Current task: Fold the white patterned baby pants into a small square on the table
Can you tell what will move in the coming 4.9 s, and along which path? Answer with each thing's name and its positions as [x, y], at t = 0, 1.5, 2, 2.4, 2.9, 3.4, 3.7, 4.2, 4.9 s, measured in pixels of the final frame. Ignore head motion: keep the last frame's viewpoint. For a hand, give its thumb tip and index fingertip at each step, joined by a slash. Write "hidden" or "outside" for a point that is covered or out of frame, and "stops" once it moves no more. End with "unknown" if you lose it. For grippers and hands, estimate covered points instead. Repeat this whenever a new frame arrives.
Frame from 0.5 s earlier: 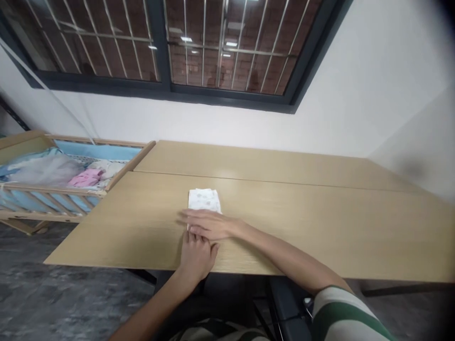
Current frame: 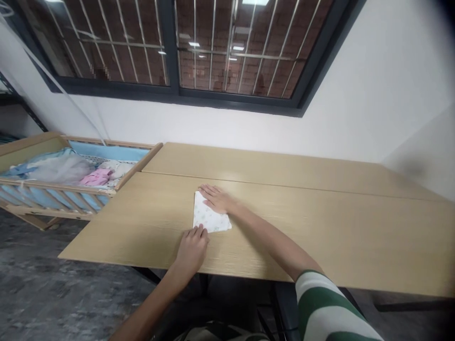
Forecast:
white patterned baby pants: [210, 213] [212, 199] [211, 197] [211, 200] [212, 198] [216, 207] stops
left hand: [204, 237]/[206, 231] [215, 196]/[210, 187] [212, 200]/[206, 185] [211, 209]/[214, 196] [208, 194]/[207, 192] [211, 209]/[208, 195] [225, 223]/[223, 208] [229, 241]/[229, 220] [228, 232]/[231, 217]
right hand: [203, 200]/[198, 190] [211, 202]/[207, 189] [215, 200]/[216, 187] [215, 209]/[213, 190] [219, 192]/[224, 184] [220, 195]/[224, 188] [218, 196]/[215, 184] [207, 207]/[200, 201] [218, 195]/[215, 188]

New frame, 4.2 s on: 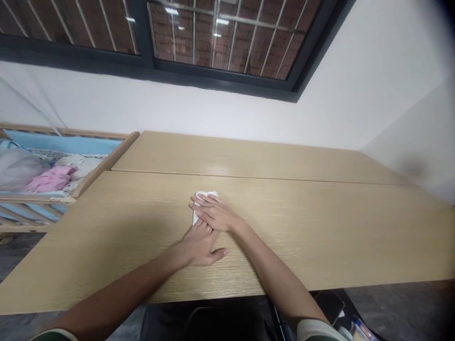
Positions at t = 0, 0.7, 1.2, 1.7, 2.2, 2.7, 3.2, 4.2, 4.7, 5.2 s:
left hand: [226, 251]/[224, 225] [224, 241]/[226, 221] [202, 204]/[198, 211] [197, 203]/[191, 211] [198, 204]/[191, 211] [198, 205]/[192, 211] [198, 206]/[192, 211] [200, 207]/[195, 210] [199, 207]/[195, 205] [199, 207]/[195, 205]
right hand: [197, 213]/[188, 205] [209, 195]/[205, 186] [208, 196]/[204, 193] stops

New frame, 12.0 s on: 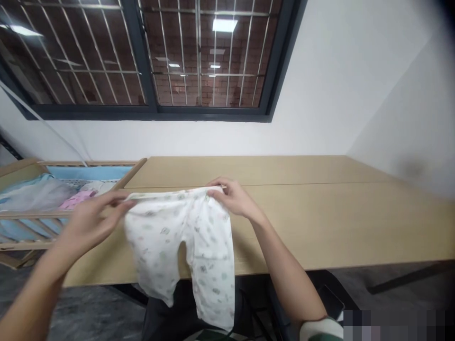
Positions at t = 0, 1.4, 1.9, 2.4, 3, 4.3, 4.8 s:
white patterned baby pants: [185, 242] [200, 220] [198, 222] [181, 231] [173, 227] [184, 230] [188, 234]
right hand: [209, 191]/[208, 190] [218, 190]/[220, 188] [214, 185]/[217, 183] [185, 185]/[186, 181] [147, 227]/[145, 215] [187, 204]/[183, 201] [198, 266]/[191, 271]

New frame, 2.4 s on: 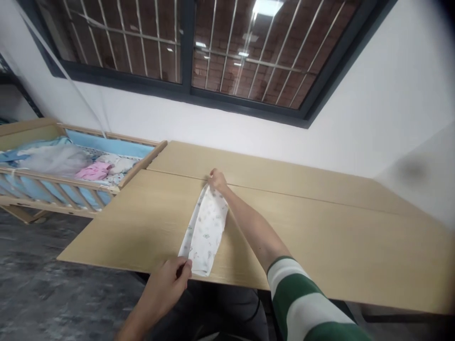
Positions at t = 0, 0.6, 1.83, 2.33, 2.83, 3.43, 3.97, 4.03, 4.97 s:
white patterned baby pants: [206, 230] [205, 227] [212, 230] [219, 238] [220, 221] [215, 220] [226, 208] [228, 207] [225, 213]
left hand: [189, 259]/[185, 280] [201, 276]/[196, 254] [203, 277]/[209, 262] [205, 283]/[208, 277] [213, 209]/[210, 206] [207, 203]/[210, 197] [228, 227]/[234, 217] [232, 237]/[238, 222] [241, 254]/[242, 224]
right hand: [210, 180]/[210, 175] [178, 222]/[174, 207] [216, 203]/[210, 199] [232, 277]/[223, 280] [231, 204]/[230, 207] [226, 201]/[226, 203] [237, 195]/[237, 186] [235, 198]/[234, 186] [222, 196]/[218, 188]

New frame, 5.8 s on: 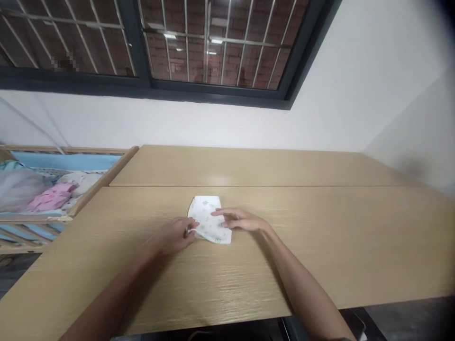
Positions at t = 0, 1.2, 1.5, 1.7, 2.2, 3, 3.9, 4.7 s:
white patterned baby pants: [209, 220] [204, 213] [207, 210] [207, 213] [204, 214] [206, 215] [204, 211] [209, 222]
left hand: [193, 231]/[195, 229] [191, 216]/[192, 210] [206, 225]/[199, 201] [206, 228]/[198, 205] [206, 229]/[198, 206] [195, 218]/[199, 213] [195, 213]/[193, 207] [206, 234]/[207, 225]
right hand: [222, 226]/[213, 215] [220, 207]/[221, 193] [201, 219]/[198, 200] [200, 221]/[196, 205] [210, 213]/[211, 196] [211, 216]/[212, 201] [210, 210]/[218, 195] [212, 207]/[216, 204]

